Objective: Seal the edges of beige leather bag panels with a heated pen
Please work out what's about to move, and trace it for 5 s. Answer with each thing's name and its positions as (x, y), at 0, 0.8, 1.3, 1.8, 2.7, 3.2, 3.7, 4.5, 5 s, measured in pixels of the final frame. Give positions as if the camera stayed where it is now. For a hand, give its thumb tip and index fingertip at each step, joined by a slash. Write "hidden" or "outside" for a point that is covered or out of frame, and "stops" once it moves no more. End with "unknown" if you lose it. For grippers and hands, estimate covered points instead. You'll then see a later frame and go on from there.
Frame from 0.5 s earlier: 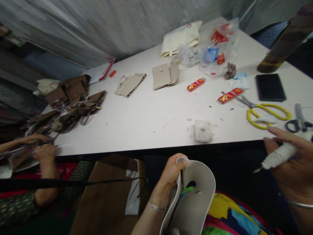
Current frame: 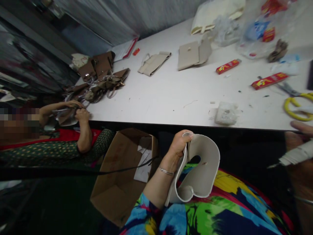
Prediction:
white wrapped heated pen: (299, 152) (267, 178) (214, 160) (202, 155) (202, 155) (211, 158) (198, 162) (267, 148) (273, 129)
beige leather bag: (196, 171) (148, 150) (176, 148) (176, 150) (175, 151) (170, 167) (163, 188) (164, 163) (204, 156)
left hand: (196, 137)/(193, 137) (115, 121)/(115, 122) (150, 139)/(150, 140) (153, 145)/(152, 145) (153, 150)/(151, 149) (130, 161)/(132, 157) (184, 162)/(193, 149) (166, 119)/(160, 121) (217, 137)/(215, 138)

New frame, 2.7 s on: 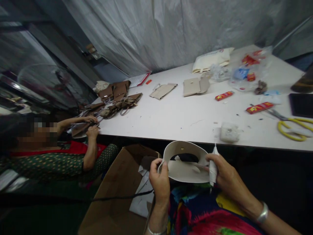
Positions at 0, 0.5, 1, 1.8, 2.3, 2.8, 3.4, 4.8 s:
white wrapped heated pen: (213, 168) (223, 168) (212, 171) (270, 158) (273, 144) (264, 144) (265, 144) (275, 143)
beige leather bag: (187, 163) (184, 178) (181, 196) (178, 173) (215, 170) (217, 168) (217, 173) (215, 168)
left hand: (165, 162)/(163, 161) (146, 170)/(146, 168) (199, 168)/(206, 157) (179, 132)/(173, 134) (225, 152)/(224, 153) (226, 150)/(225, 152) (228, 154)/(228, 154) (223, 151)/(220, 151)
right hand: (210, 166)/(205, 160) (210, 164)/(216, 157) (200, 163)/(201, 160) (246, 148)/(238, 144) (248, 135)/(248, 137) (242, 136)/(242, 136) (243, 140)/(241, 147) (249, 133)/(247, 136)

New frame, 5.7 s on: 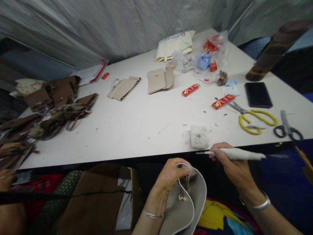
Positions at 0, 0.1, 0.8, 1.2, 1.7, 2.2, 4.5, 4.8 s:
white wrapped heated pen: (238, 154) (228, 153) (220, 156) (230, 187) (235, 186) (212, 189) hidden hidden
beige leather bag: (186, 201) (187, 203) (187, 205) (186, 206) (186, 213) (188, 224) hidden hidden
left hand: (194, 172)/(190, 169) (196, 173)/(191, 170) (197, 174)/(193, 171) (195, 172)/(190, 169) (193, 174)/(190, 173) (190, 178)/(190, 176) unknown
right hand: (213, 149)/(211, 153) (209, 152)/(208, 159) (201, 158)/(203, 163) (202, 178)/(202, 181) (212, 170)/(205, 161) (192, 183)/(196, 176) unknown

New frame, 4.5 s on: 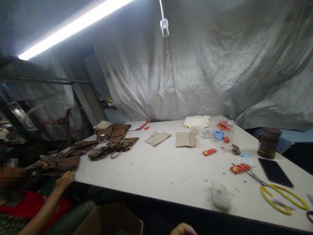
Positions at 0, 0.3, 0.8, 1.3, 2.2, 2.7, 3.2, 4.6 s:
white wrapped heated pen: hidden hidden (203, 151) (182, 147) (208, 142) (223, 183) outside outside
beige leather bag: (186, 140) (186, 140) (186, 140) (186, 139) (182, 137) (181, 219) outside outside

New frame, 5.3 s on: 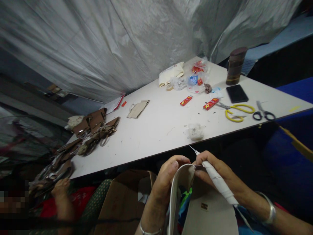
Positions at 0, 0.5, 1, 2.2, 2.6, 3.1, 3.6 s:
white wrapped heated pen: (218, 180) (214, 176) (224, 164) (215, 136) (221, 131) (215, 140) (211, 138)
beige leather bag: (201, 204) (195, 200) (203, 175) (201, 169) (200, 176) stops
left hand: (177, 162)/(188, 162) (197, 178)/(195, 166) (198, 158)/(194, 162) (198, 155)/(197, 156) (199, 156)/(198, 157) (201, 157)/(199, 158) (203, 158)/(201, 160)
right hand: (196, 170)/(198, 169) (195, 167)/(197, 165) (205, 153)/(206, 153) (201, 134)/(202, 134) (207, 132)/(207, 137) (202, 140)/(205, 149) (200, 141)/(205, 149)

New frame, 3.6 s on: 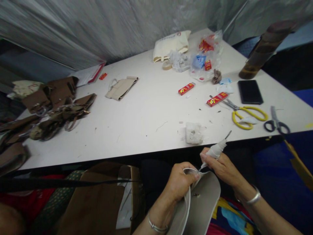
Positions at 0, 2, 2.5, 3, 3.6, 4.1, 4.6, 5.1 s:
white wrapped heated pen: (216, 151) (215, 152) (214, 158) (229, 181) (214, 180) (224, 187) (262, 203) (207, 224)
beige leather bag: (197, 202) (188, 199) (187, 199) (189, 204) (191, 212) (192, 225) outside (155, 194)
left hand: (201, 176)/(197, 176) (188, 169)/(185, 168) (186, 167)/(183, 168) unknown
right hand: (201, 154)/(205, 164) (199, 153)/(198, 159) (195, 158)/(195, 163) (203, 169)/(197, 163) (193, 174)/(195, 170) (201, 174)/(202, 170) (231, 178)/(225, 169) (188, 206)/(182, 195)

